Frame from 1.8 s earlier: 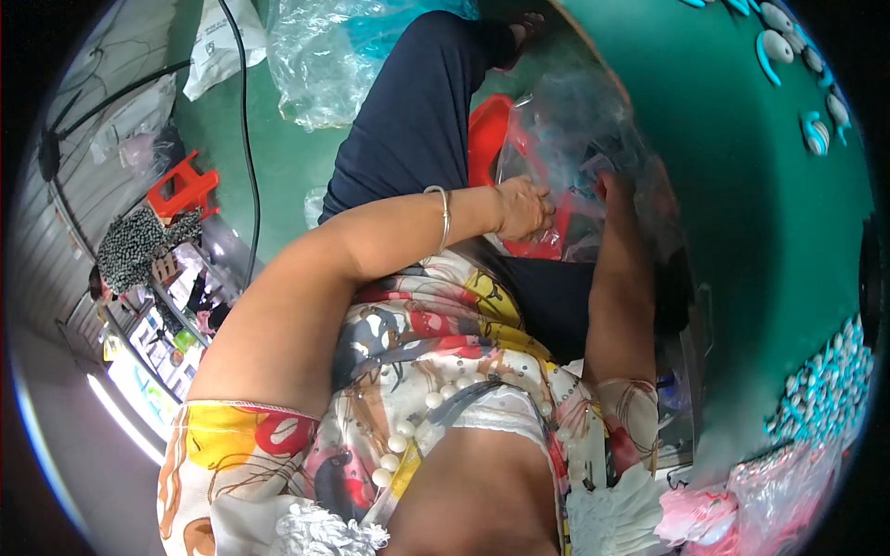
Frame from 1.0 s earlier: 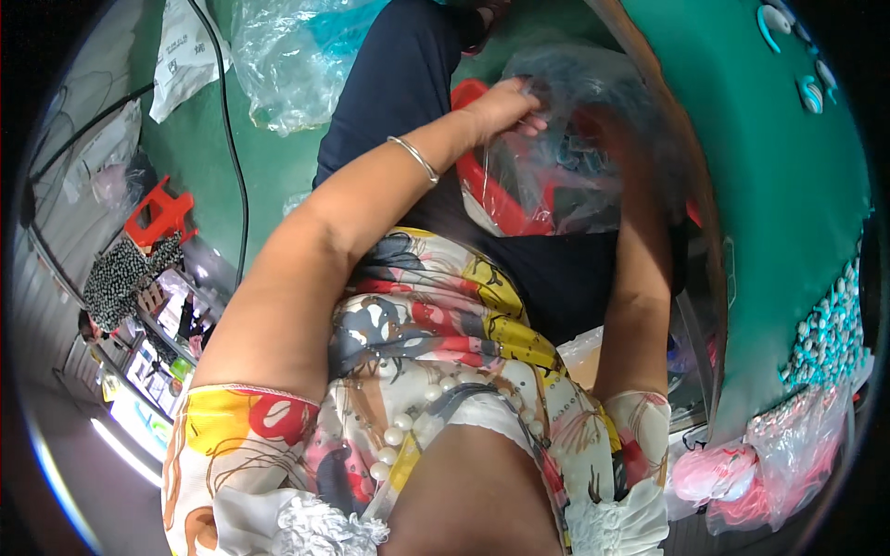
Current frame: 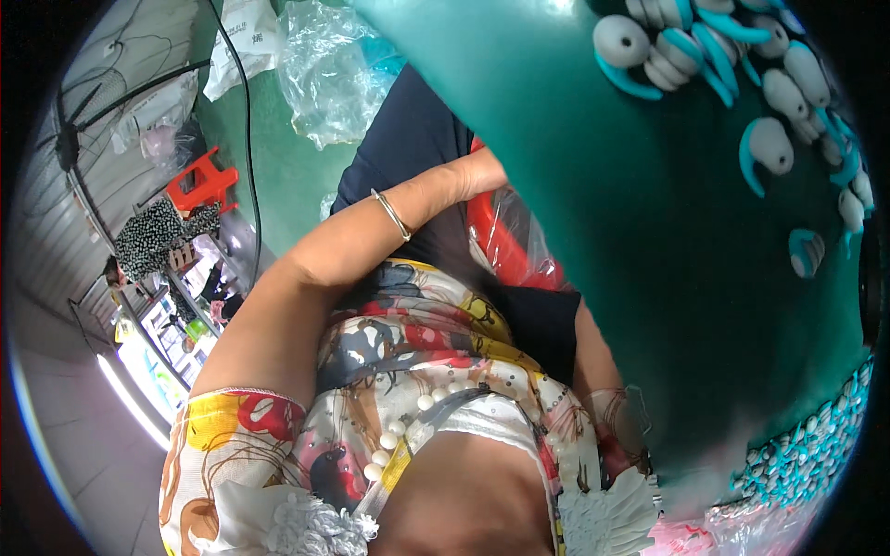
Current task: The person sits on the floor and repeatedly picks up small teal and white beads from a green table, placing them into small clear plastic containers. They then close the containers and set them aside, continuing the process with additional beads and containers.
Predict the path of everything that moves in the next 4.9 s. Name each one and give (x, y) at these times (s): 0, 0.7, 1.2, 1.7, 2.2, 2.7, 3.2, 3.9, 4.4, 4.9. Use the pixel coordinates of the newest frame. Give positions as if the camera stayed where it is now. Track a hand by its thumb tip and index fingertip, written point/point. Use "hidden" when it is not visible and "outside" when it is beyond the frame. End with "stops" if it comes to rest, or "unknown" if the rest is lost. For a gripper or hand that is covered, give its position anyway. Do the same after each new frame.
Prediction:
clear hinged plastic case: hidden hidden (567, 180) (566, 366) (778, 296) (772, 336) (771, 352) (778, 333) (774, 352) (768, 383)
coiled teal cord: hidden hidden hidden hidden (779, 369) (773, 370) hidden hidden hidden (788, 385)
left hand: (538, 168)/(548, 155) (541, 172)/(551, 169) (562, 184)/(573, 174) (549, 371)/(575, 358) (786, 297)/(779, 263) (762, 294)/(851, 299) (721, 326)/(801, 370) (741, 313)/(751, 300) (732, 330)/(770, 329) (742, 351)/(787, 357)
right hand: (589, 186)/(591, 191) (592, 187)/(591, 190) (620, 181)/(615, 179) (606, 344)/(597, 331) (755, 400)/(761, 377) (764, 402)/(779, 392) (747, 375)/(779, 380) (751, 353)/(773, 355) (757, 393)/(771, 393) (769, 394)/(789, 397)

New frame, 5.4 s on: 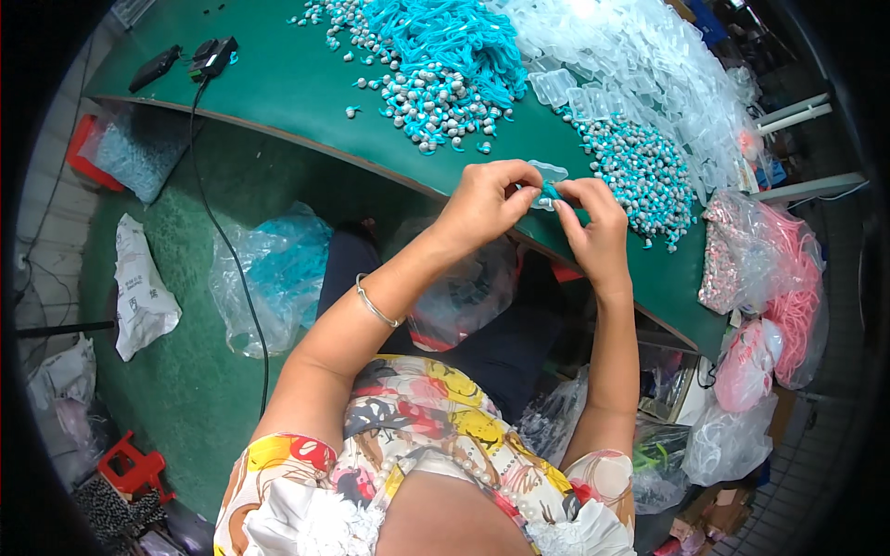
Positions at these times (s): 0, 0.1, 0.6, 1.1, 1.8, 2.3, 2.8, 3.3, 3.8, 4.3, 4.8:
clear hinged plastic case: (545, 183) (543, 185) (544, 183) (544, 184) (542, 185) (536, 192) (537, 193) (530, 196) (527, 209) (520, 234) (516, 290)
coiled teal cord: (549, 190) (540, 187) (537, 183) (539, 184) (538, 188) (532, 192) (535, 192) (530, 191) (529, 205) hidden hidden
left hand: (536, 195)/(538, 182) (524, 182)/(525, 171) (528, 205)/(538, 149) (523, 201)/(538, 147) (521, 198)/(527, 158) (517, 201)/(517, 183) (520, 206)/(521, 194) (503, 225)/(515, 199) (514, 226)/(523, 193) (510, 240)/(510, 217) (511, 289)/(506, 278)
right hand: (558, 203)/(562, 188) (556, 196)/(558, 184) (549, 192)/(550, 183) (556, 190)/(555, 180) (562, 186)/(565, 171) (557, 193)/(558, 181) (549, 205)/(555, 191) (542, 215)/(548, 198) (533, 224)/(540, 202) (519, 244)/(523, 220) (554, 118)/(568, 93)

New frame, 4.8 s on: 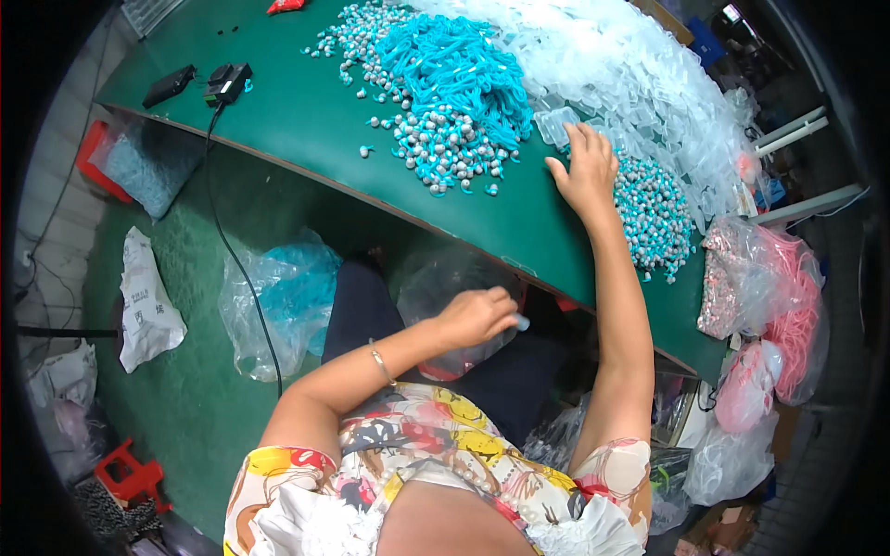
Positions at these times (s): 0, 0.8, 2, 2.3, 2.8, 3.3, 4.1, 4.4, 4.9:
clear hinged plastic case: hidden (560, 202) (531, 225) (529, 225) (529, 232) (527, 230) (527, 230) (528, 229) (531, 240)
coiled teal cord: hidden hidden hidden hidden (505, 139) (536, 228) (529, 239) stops
left hand: (513, 322)/(509, 311) (483, 195)/(489, 188) (522, 240)/(518, 230) (521, 244)/(516, 228) (521, 255)/(521, 222) (515, 257)/(517, 220) (513, 257)/(517, 221) (516, 257)/(521, 212) (517, 255)/(524, 217)
right hand: (555, 154)/(568, 130) (575, 183)/(574, 174) (545, 253)/(545, 248) (542, 253)/(538, 248) (510, 148)/(512, 135) (551, 240)/(553, 228) (553, 211)/(549, 198) (548, 221)/(550, 205) (553, 256)/(553, 242)

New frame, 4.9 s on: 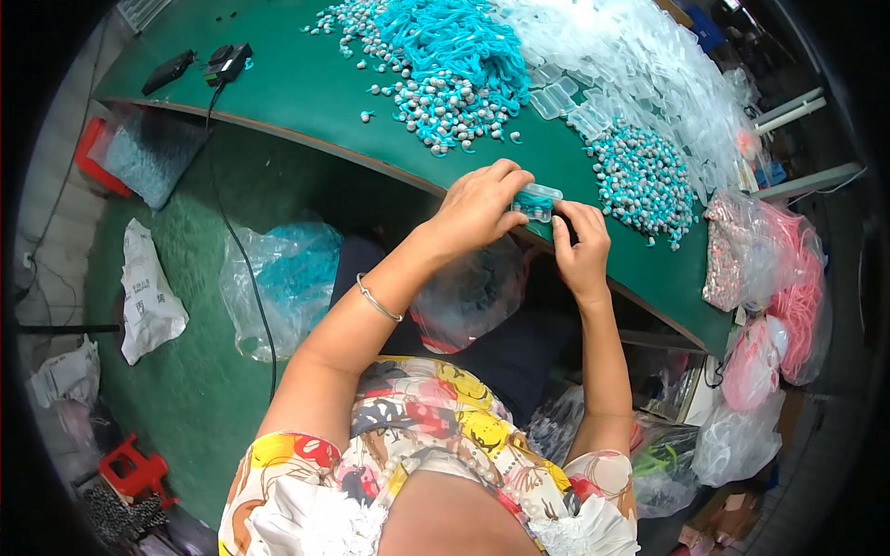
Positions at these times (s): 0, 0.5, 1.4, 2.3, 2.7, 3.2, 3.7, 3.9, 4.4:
clear hinged plastic case: (588, 120) (588, 120) (588, 120) (565, 162) (544, 190) (544, 190) (548, 188) (549, 184) (543, 187)
left hand: (522, 218)/(530, 179) (523, 215)/(527, 190) (519, 215)/(511, 207) (505, 298)/(507, 285) (513, 141)/(519, 137) (505, 155)/(506, 154) (530, 194)/(533, 183) (537, 196)/(535, 186) (534, 210)/(537, 181)
right hand: (559, 220)/(559, 205) (547, 216)/(552, 192) (530, 218)/(534, 204) (569, 187)/(572, 175) (578, 168)/(580, 163) (585, 133)/(582, 128) (559, 207)/(565, 199) (553, 206)/(557, 201) (553, 134)/(552, 128)

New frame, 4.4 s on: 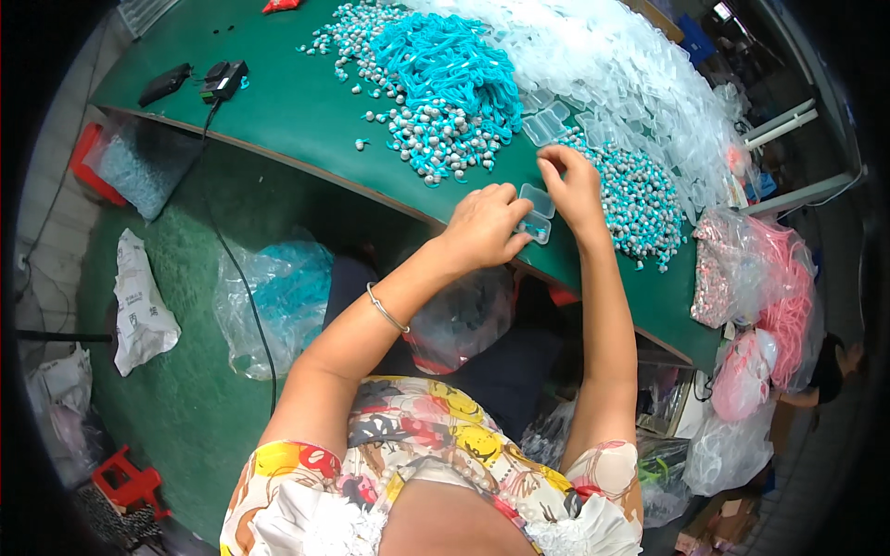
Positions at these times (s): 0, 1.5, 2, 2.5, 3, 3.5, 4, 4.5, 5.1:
clear hinged plastic case: (534, 214) (528, 211) (528, 213) (532, 222) (526, 227) (518, 306) hidden hidden hidden
clear hinged plastic case: (545, 124) (545, 124) (545, 124) (545, 124) (545, 124) (544, 123) (533, 216) stops
left hand: (525, 237)/(529, 209) (521, 239)/(520, 206) (520, 238)/(519, 207) (521, 236)/(527, 196) (520, 227)/(506, 220) (510, 311)/(503, 297) (487, 179)/(497, 170) (489, 162)/(490, 162) (518, 228)/(522, 221)
right hand: (545, 161)/(544, 154) (544, 227)/(541, 219) (559, 198)/(554, 184) (546, 231)/(550, 211) (529, 231)/(530, 219) (535, 132)/(563, 109) (539, 230)/(540, 214) (553, 149)/(555, 139) (545, 241)/(548, 234)

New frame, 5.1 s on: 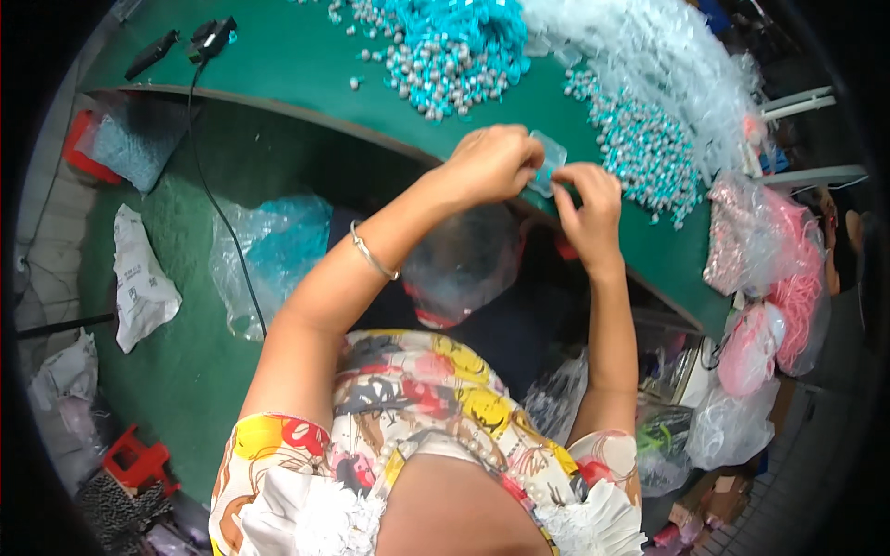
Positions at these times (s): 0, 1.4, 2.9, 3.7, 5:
clear hinged plastic case: (545, 164) (530, 160) (530, 162) (538, 179) (522, 174)
coiled teal cord: hidden (510, 65) (530, 168) (537, 176) (525, 170)
left hand: (529, 172)/(533, 164) (517, 185)/(524, 149) (517, 185)/(524, 137) (527, 179)/(520, 165) (514, 176)/(521, 152)
right hand: (558, 187)/(562, 179) (517, 81)/(520, 68) (543, 151)/(546, 135) (538, 183)/(539, 167) (527, 184)/(538, 154)

